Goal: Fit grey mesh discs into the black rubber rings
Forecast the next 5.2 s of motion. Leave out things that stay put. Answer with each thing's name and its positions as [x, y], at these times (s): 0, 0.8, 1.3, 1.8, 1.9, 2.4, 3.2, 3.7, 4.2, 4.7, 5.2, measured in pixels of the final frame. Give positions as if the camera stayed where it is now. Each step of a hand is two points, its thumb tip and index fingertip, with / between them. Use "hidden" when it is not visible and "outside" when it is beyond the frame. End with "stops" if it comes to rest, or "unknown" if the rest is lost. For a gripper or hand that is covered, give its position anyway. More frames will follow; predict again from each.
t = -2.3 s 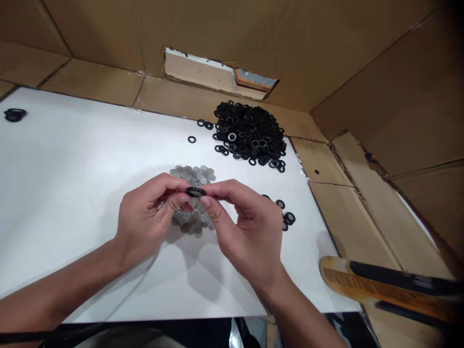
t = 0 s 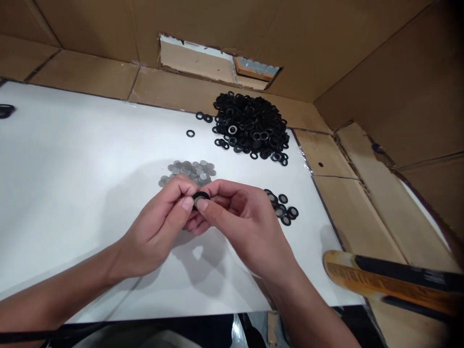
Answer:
black rubber ring with grey mesh disc: [201, 199] [199, 202] [198, 202] [197, 204] [197, 204] [199, 203] [201, 203] [192, 190] [195, 202] [200, 187] [202, 199]
left hand: [195, 195]/[199, 214] [189, 199]/[193, 218] [190, 196]/[193, 215] [188, 196]/[193, 213] [186, 198]/[191, 213] [185, 197]/[191, 215] [189, 198]/[194, 210] [187, 182]/[193, 201] [202, 199]/[198, 218] [195, 196]/[196, 196] [190, 202]/[195, 207]
right hand: [186, 209]/[195, 205] [185, 209]/[195, 209] [185, 214]/[198, 212] [186, 213]/[200, 214] [187, 211]/[196, 213] [188, 211]/[196, 212] [195, 207]/[198, 212] [202, 193]/[196, 190] [195, 197]/[192, 199] [199, 191]/[204, 197] [201, 201]/[206, 208]

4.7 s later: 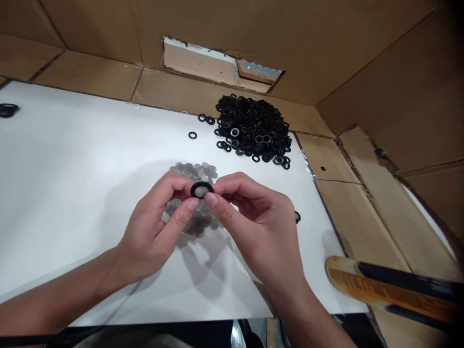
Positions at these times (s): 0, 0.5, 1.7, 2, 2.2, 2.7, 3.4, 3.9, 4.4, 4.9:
black rubber ring with grey mesh disc: [202, 190] [205, 203] [201, 207] [200, 209] [200, 207] [196, 205] [193, 200] [195, 199] [190, 190] [195, 193]
left hand: [197, 199]/[199, 199] [192, 205]/[197, 211] [189, 207]/[193, 215] [188, 210]/[194, 214] [189, 207]/[195, 210] [199, 211]/[201, 211] [196, 200]/[199, 210] [194, 198]/[198, 211] [192, 190]/[190, 188] [194, 195]/[199, 200]
right hand: [202, 195]/[206, 201] [203, 205]/[209, 212] [193, 224]/[202, 217] [201, 211]/[205, 212] [203, 212]/[205, 211] [200, 206]/[199, 202] [202, 198]/[201, 207] [200, 199]/[202, 207] [199, 196]/[201, 197] [202, 192]/[201, 196]

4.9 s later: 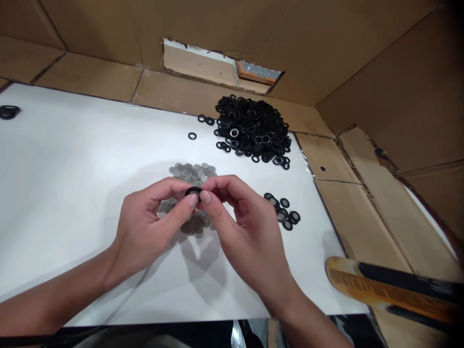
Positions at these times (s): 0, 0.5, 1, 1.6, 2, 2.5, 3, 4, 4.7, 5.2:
black rubber ring with grey mesh disc: [194, 192] [200, 199] [194, 194] [197, 197] [191, 192] [196, 196] [193, 194] [196, 195] [196, 195] [205, 189]
right hand: [200, 192]/[200, 196] [209, 193]/[204, 205] [200, 192]/[199, 197] [205, 193]/[200, 205] [199, 192]/[198, 205] [203, 194]/[201, 203] [199, 191]/[198, 201] [204, 191]/[201, 203] [206, 194]/[200, 203] [215, 185]/[213, 194]

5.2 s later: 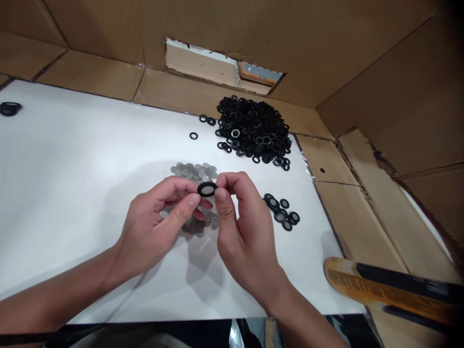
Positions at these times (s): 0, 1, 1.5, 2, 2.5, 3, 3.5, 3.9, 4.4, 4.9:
black rubber ring with grey mesh disc: [207, 189] [199, 221] [200, 226] [204, 221] [199, 204] [198, 198] [199, 190] [196, 193] stops
left hand: [202, 194]/[205, 197] [188, 209]/[192, 206] [192, 216]/[196, 212] [194, 213]/[200, 211] [196, 202]/[199, 204] [197, 201]/[198, 205] [194, 189]/[191, 194] [196, 192]/[196, 197] [197, 190]/[195, 199] [195, 187]/[192, 197]

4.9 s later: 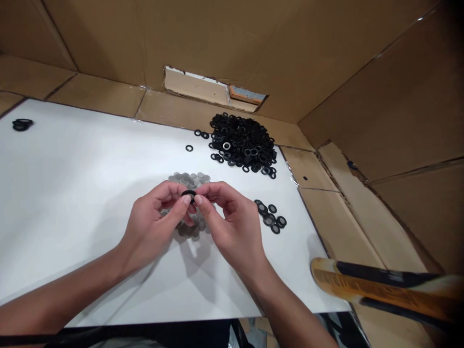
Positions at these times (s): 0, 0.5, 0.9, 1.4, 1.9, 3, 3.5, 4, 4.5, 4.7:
black rubber ring with grey mesh disc: [189, 196] [191, 198] [186, 194] [191, 197] [196, 198] [195, 205] [197, 205] [196, 198] [203, 201] [202, 201]
left hand: [192, 193]/[189, 202] [192, 195]/[191, 203] [187, 191]/[188, 197] [195, 196]/[195, 205] [200, 208]/[198, 189] [201, 215]/[195, 200] [192, 197]/[191, 208] [194, 195]/[200, 213] [194, 202]/[200, 212] [195, 202]/[194, 202]
right hand: [196, 197]/[196, 198] [196, 197]/[197, 207] [190, 199]/[190, 205] [194, 194]/[196, 200] [195, 194]/[203, 205] [195, 196]/[199, 214] [191, 207]/[198, 214] [191, 203]/[196, 204] [200, 202]/[201, 208] [200, 200]/[201, 207]

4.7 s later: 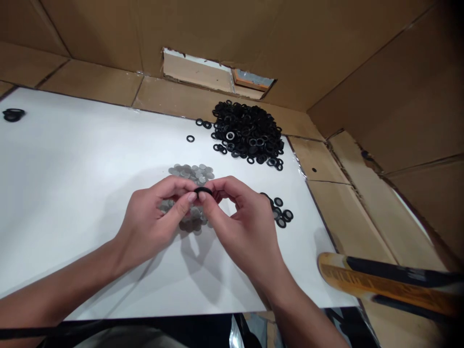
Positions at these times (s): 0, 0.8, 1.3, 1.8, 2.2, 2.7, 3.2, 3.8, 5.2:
black rubber ring with grey mesh disc: [203, 193] [202, 194] [198, 190] [203, 192] [203, 191] [201, 193] [200, 194] [198, 190] [193, 190]
left hand: [196, 195]/[195, 195] [195, 191]/[192, 202] [197, 185]/[198, 195] [198, 190]/[200, 198] [192, 192]/[194, 199] [190, 194]/[193, 200] [191, 196]/[191, 202] [196, 186]/[200, 198] [192, 192]/[194, 198]
right hand: [202, 193]/[202, 201] [200, 192]/[201, 206] [193, 199]/[200, 189] [205, 194]/[203, 202] [199, 192]/[197, 198] [198, 197]/[199, 202] [204, 195]/[201, 200] [197, 197]/[196, 192] [197, 195]/[197, 205]

